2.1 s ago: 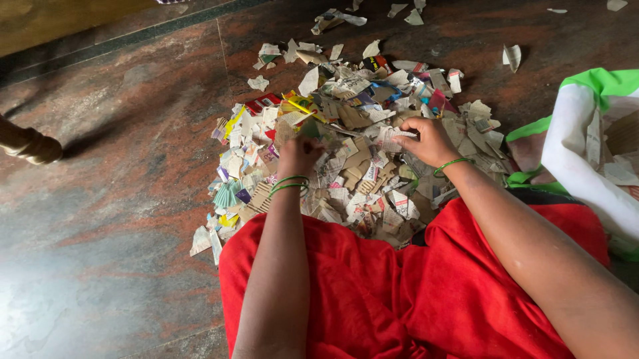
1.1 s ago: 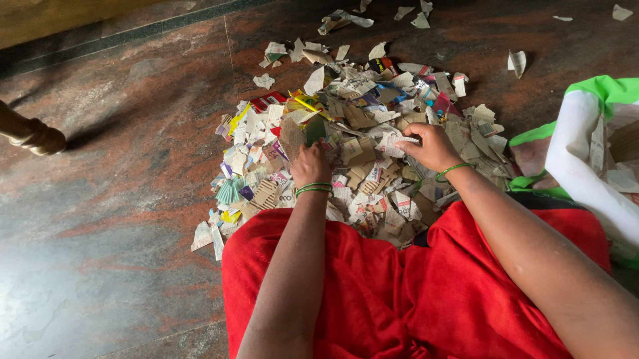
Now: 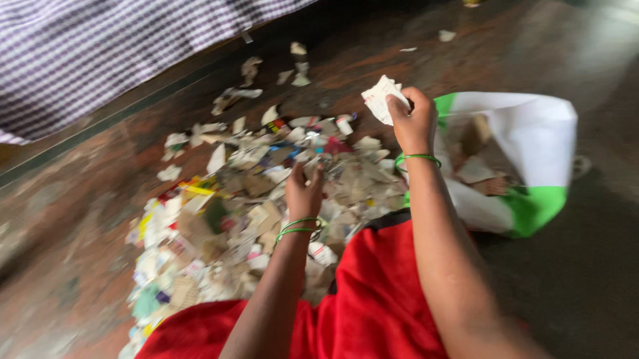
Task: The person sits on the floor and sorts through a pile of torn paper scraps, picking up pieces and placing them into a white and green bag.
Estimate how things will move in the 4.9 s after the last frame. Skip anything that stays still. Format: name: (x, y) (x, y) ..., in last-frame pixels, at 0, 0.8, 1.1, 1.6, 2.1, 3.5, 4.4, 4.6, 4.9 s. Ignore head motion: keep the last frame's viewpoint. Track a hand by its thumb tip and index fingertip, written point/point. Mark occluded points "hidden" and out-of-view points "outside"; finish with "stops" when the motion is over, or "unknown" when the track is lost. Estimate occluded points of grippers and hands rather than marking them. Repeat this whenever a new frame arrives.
white and green bag: (494, 162) (457, 161) (463, 160) (462, 150) (453, 149) stops
left hand: (322, 167)/(315, 174) (394, 156)/(379, 129) (391, 154)/(397, 138) (404, 155)/(399, 128) (294, 198)/(286, 180) (236, 215)/(227, 201) (232, 217)/(223, 201) (212, 222)/(197, 208) (252, 245)/(234, 219)
right hand: (392, 99)/(401, 102) (409, 145)/(427, 132) (462, 124)/(495, 109) (474, 113)/(496, 94) (353, 132)/(351, 132) (270, 197)/(270, 191) (280, 193)/(279, 183) stops

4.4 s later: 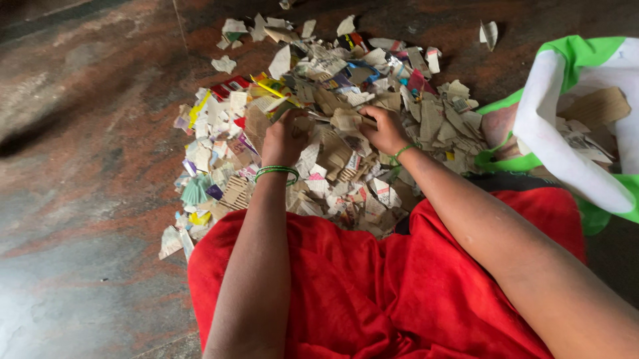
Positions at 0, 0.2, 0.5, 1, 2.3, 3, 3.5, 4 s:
bunch of beige cardboard scraps: (349, 121) (351, 124) (350, 125) (350, 126) (345, 141) (358, 128) (362, 124) (364, 123)
left hand: (307, 135)/(302, 115) (286, 135)/(274, 116) (316, 170)/(303, 139) (310, 164)/(306, 153) (320, 147)/(308, 131) (337, 154)/(337, 145) (331, 157)/(333, 145) (314, 135)/(301, 130)
right hand: (358, 126)/(359, 115) (359, 130)/(362, 118) (358, 130)/(359, 120) (357, 130)/(359, 120) (350, 146)/(350, 146) (364, 128)/(361, 123) stops

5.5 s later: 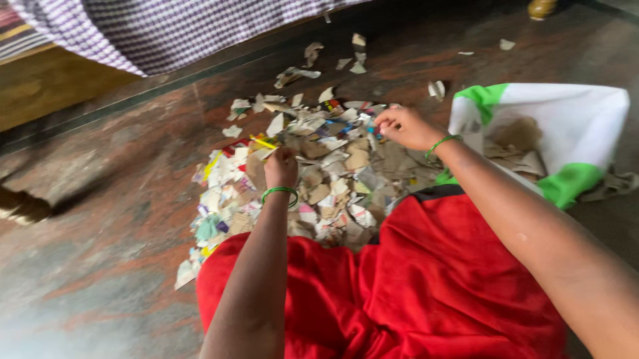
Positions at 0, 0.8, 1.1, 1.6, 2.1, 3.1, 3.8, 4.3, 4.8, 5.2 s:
bunch of brown and white scraps: hidden hidden hidden (324, 191) (324, 198) (324, 205) (331, 176) (347, 196) (353, 210) (341, 211)
left hand: (290, 157)/(291, 153) (313, 195)/(311, 165) (309, 193)/(313, 174) (294, 171)/(297, 167) (286, 162)/(292, 159) (283, 169)/(272, 153) (283, 169)/(271, 153) (284, 166)/(271, 150) stops
right hand: (383, 129)/(377, 122) (335, 193)/(327, 169) (332, 201)/(328, 182) (334, 193)/(329, 181) (327, 205)/(318, 191) (327, 217)/(318, 195) (329, 183)/(332, 177) (349, 198)/(344, 193) (355, 213)/(353, 207) (349, 218)/(342, 210)

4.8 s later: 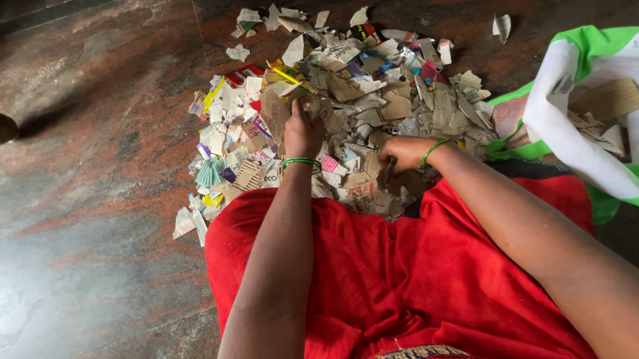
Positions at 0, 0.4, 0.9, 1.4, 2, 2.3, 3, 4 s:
bunch of brown and white scraps: (390, 175) (372, 173) (384, 122) (547, 33) (610, 110) outside hidden hidden
green and tan cardboard scraps: (304, 105) (304, 105) (304, 105) (304, 105) (304, 105) hidden hidden (350, 127)
left hand: (317, 117)/(305, 96) (314, 113)/(304, 94) (314, 116)/(307, 97) (445, 94)/(436, 70) (472, 90)/(471, 72) (314, 95)/(305, 78) (324, 127)/(307, 103) (348, 133)/(338, 104)
right hand: (392, 178)/(389, 171) (381, 181)/(373, 172) (382, 130)/(381, 116) (540, 37)/(544, 35) outside (437, 91)/(436, 88) (403, 121)/(400, 117) (389, 116)/(392, 100)

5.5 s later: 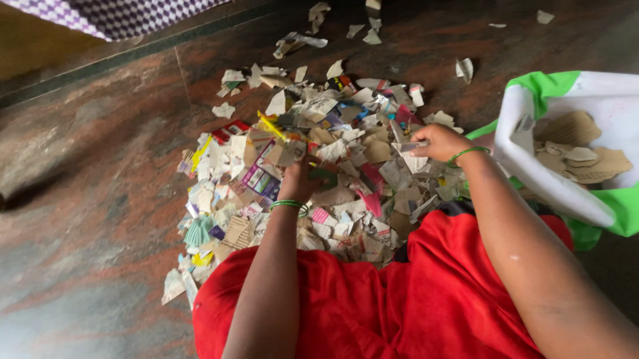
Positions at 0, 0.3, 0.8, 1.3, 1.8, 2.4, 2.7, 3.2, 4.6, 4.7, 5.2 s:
green and tan cardboard scraps: (323, 178) (324, 182) (328, 181) (306, 148) (287, 144) (295, 131) (467, 85) (550, 162) hidden hidden hidden
bunch of white and red paper scraps: (410, 152) (388, 165) (352, 174) (401, 124) (397, 128) (417, 96) (571, 53) outside hidden hidden hidden
grey printed paper scrap: hidden hidden hidden hidden hidden hidden hidden hidden (343, 168) (343, 162) (346, 147)
left hand: (323, 181)/(317, 161) (322, 191)/(321, 167) (326, 183)/(326, 174) (305, 153)/(302, 150) (282, 141)/(282, 136) (285, 135)/(283, 130) (450, 98)/(446, 90) (485, 108)/(474, 97) (321, 172)/(322, 153) (321, 171)/(323, 155) (329, 156)/(328, 150)
right hand: (411, 156)/(410, 150) (389, 171)/(385, 161) (362, 176)/(356, 170) (397, 128)/(397, 117) (392, 133)/(388, 118) (417, 98)/(420, 95) (562, 59)/(565, 47) (618, 97)/outside (351, 171)/(333, 143) (355, 164)/(336, 147) (349, 154)/(343, 147)

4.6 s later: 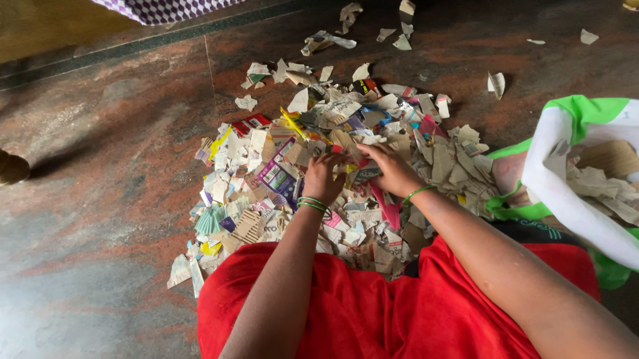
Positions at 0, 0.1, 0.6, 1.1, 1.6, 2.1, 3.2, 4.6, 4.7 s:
pink paper scrap: (386, 206) (386, 206) (386, 206) (386, 206) (386, 206) (392, 208) (584, 84) (603, 162) (603, 162)
yellow and red wrapper: (349, 168) (349, 168) (349, 168) (349, 168) (349, 172) (353, 171) (524, 93) (599, 184) (599, 184)
grey printed paper scrap: (366, 173) (367, 167) (373, 152) (388, 154) hidden hidden hidden hidden hidden
black and red printed scrap: hidden hidden hidden hidden (344, 152) (344, 152) (344, 152) (361, 160) (361, 158)
left hand: (343, 175)/(346, 156) (343, 174)/(348, 158) (356, 159)/(355, 153) (341, 173)/(332, 151) (347, 179)/(335, 157) (343, 173)/(334, 154) (463, 106)/(460, 105) (349, 164)/(335, 142) (352, 165)/(336, 139)
right hand: (374, 177)/(359, 146) (379, 170)/(361, 150) (375, 159)/(369, 152) (393, 155)/(386, 145) (372, 195)/(373, 149) (381, 191)/(372, 154) (581, 87)/(582, 90) (375, 169)/(373, 151) (368, 176)/(369, 146)

